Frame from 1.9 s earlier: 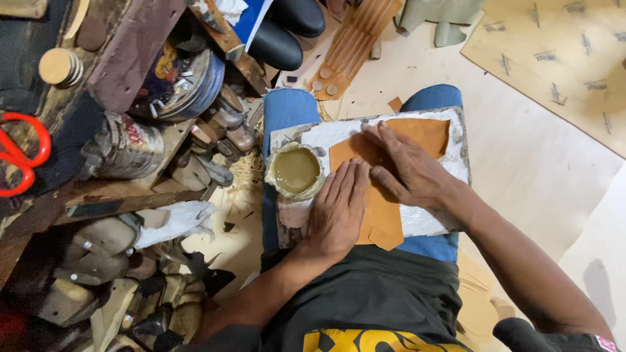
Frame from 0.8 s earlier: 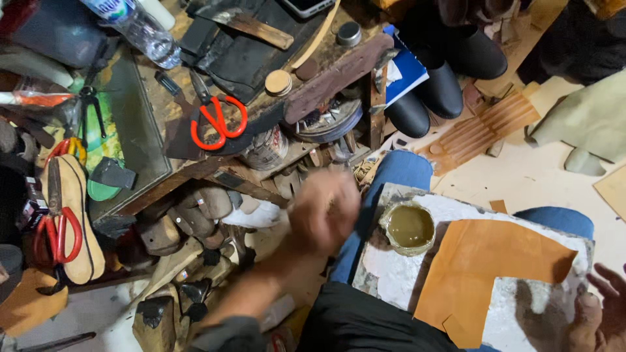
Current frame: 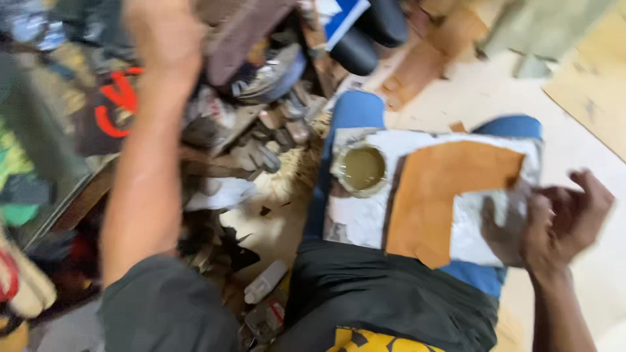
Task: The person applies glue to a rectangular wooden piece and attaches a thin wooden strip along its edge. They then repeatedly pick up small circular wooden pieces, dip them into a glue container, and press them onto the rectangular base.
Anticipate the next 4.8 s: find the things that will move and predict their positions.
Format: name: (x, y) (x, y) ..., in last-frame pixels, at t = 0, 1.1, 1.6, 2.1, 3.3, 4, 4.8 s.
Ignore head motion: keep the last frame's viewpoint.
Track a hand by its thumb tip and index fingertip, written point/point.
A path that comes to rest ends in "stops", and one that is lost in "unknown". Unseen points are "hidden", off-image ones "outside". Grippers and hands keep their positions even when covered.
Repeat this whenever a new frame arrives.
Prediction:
thin tan strip: hidden (153, 70) (208, 104) (325, 123) (458, 204) (450, 205) (450, 205)
left hand: (182, 16)/(188, 16) (196, 137)/(191, 137) (241, 190)/(229, 181) (293, 195)/(294, 187) (426, 235)/(429, 229) (417, 231)/(420, 228) (394, 230)/(389, 218)
right hand: (549, 197)/(579, 174) (404, 229)/(390, 177) (364, 205)/(375, 167) (383, 197)/(404, 191) (494, 217)/(505, 179) (467, 224)/(456, 196) (416, 240)/(406, 217)

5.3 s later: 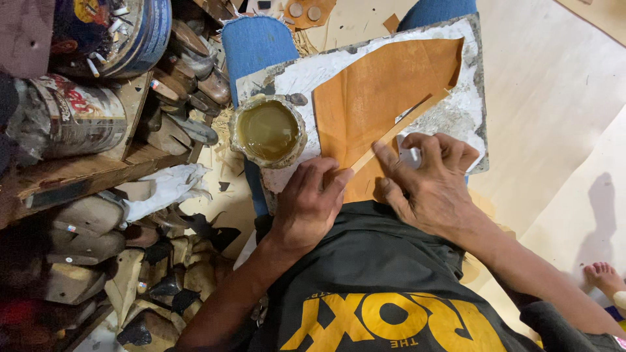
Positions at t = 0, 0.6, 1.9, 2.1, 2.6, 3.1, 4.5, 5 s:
thin tan strip: (393, 134) (398, 129) (405, 136) (404, 136) (367, 147) (331, 142) (388, 72) (386, 64)
left hand: (343, 182)/(347, 172) (343, 181)/(350, 168) (351, 166)/(352, 157) (344, 162)/(345, 155) (345, 199)/(342, 200) (338, 201)/(338, 204) (372, 149)/(358, 112) (373, 138)/(355, 102)
right hand: (381, 181)/(374, 147) (375, 186)/(364, 159) (434, 116)/(443, 104) (445, 127)/(439, 113) (393, 98)/(395, 97) (323, 100)/(333, 93) (450, 38)/(454, 47) (447, 37)/(445, 54)

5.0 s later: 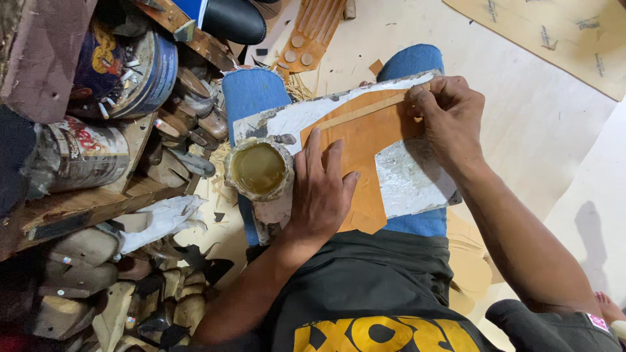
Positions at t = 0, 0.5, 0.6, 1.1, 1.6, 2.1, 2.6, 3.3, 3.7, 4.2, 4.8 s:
orange leather piece: (362, 145) (362, 145) (362, 145) (383, 134) (399, 145) (388, 153) stops
thin tan strip: (364, 111) (371, 111) (372, 112) (448, 124) (471, 127) (359, 136) (357, 136) (354, 135) stops
left hand: (356, 174)/(339, 143) (361, 177)/(345, 144) (364, 182)/(350, 146) (412, 179)/(387, 140) (404, 200)/(393, 166) (382, 210)/(361, 173) (380, 211)/(358, 171) (378, 209)/(357, 171) (375, 208)/(354, 171) (370, 215)/(348, 171) (372, 207)/(349, 168)
right hand: (413, 90)/(413, 104) (424, 82)/(427, 105) (422, 91)/(426, 105) (508, 127)/(502, 138) (552, 128)/(538, 153) (408, 113)/(409, 123) (402, 107)/(391, 113) (399, 102)/(408, 127) (401, 102)/(401, 116) (402, 103)/(406, 115) (397, 107)/(403, 120)

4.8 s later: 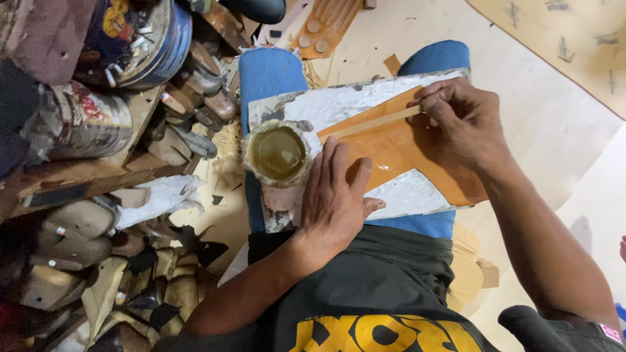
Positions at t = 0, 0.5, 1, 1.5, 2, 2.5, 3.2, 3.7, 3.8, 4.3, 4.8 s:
orange leather piece: (401, 149) (401, 149) (401, 149) (401, 149) (428, 135) (397, 141) (387, 146) (394, 143) (389, 144) (388, 143) (426, 138)
thin tan strip: (376, 122) (378, 117) (382, 115) (381, 116) (400, 108) (381, 117) (375, 121) (375, 115) (379, 116) (379, 114) (388, 119)
left hand: (383, 203)/(365, 161) (385, 198)/(366, 160) (397, 189)/(372, 149) (396, 195)/(374, 160) (394, 197)/(375, 159) (391, 195)/(370, 162) (387, 202)/(371, 155) (384, 218)/(378, 179) (370, 224)/(367, 188) (394, 186)/(377, 148) (388, 188)/(369, 138)
right hand: (422, 102)/(426, 116) (427, 94)/(429, 101) (455, 84)/(457, 86) (443, 116)/(457, 80) (390, 140)/(385, 103) (414, 131)/(442, 76) (424, 126)/(408, 103) (385, 149)/(398, 100) (391, 144)/(400, 97) (390, 145)/(396, 95) (381, 150)/(376, 111)

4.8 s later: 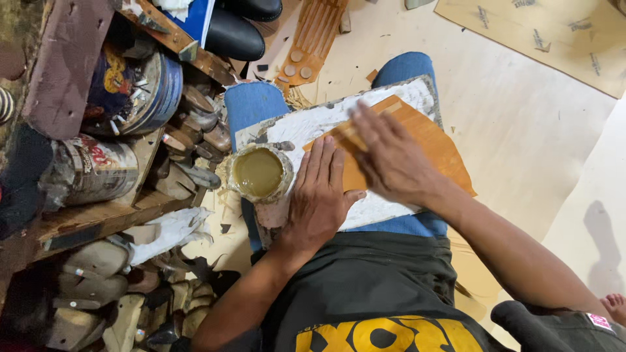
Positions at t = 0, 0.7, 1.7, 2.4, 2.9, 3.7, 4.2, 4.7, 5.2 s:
orange leather piece: (401, 142) (378, 148) (383, 142) (383, 141) (371, 143) (367, 156) (358, 158) (368, 146) (368, 146)
thin tan strip: (352, 129) (358, 128) (356, 120) (359, 118) (349, 120) (340, 129) (312, 151) stops
left hand: (367, 193)/(341, 149) (347, 204)/(333, 171) (327, 179)/(330, 165) (334, 188)/(343, 164) (322, 190)/(326, 170) (311, 204)/(319, 192) (334, 229)/(324, 224) (62, 177)/(41, 154) outside
right hand: (350, 158)/(337, 124) (405, 123)/(423, 85) (366, 158)/(361, 107) (365, 156)/(364, 101) (370, 154)/(362, 106) (379, 144)/(367, 95) (376, 139)/(370, 92) (401, 128)/(410, 90) (389, 136)/(397, 87)

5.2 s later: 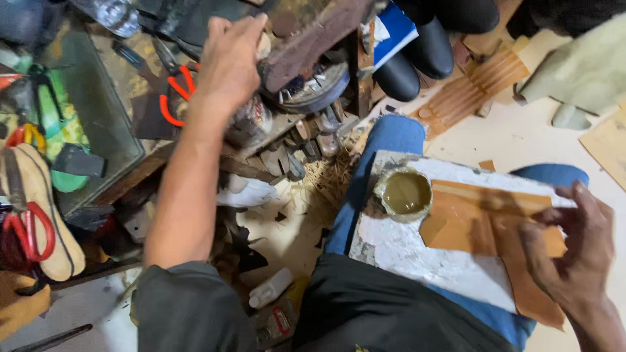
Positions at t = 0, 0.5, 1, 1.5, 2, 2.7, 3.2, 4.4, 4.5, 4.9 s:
small black and tan disc: (263, 45) (250, 30) (246, 99) (364, 168) (503, 232) (489, 230) stops
left hand: (241, 63)/(265, 35) (248, 42)/(250, 23) (251, 114)/(232, 70) (369, 197)/(351, 166) (499, 243)/(498, 235) (452, 250)/(459, 235) (432, 245)/(446, 226) (429, 244)/(438, 226) (433, 242)/(445, 223) (429, 245)/(442, 228)
right hand: (532, 223)/(580, 188) (409, 239)/(399, 185) (422, 233)/(416, 196) (479, 245)/(472, 243) (542, 270)/(564, 227) (491, 261)/(500, 227) (474, 256)/(473, 221) (472, 266)/(481, 232) (477, 268)/(479, 234) (489, 265)/(494, 223)

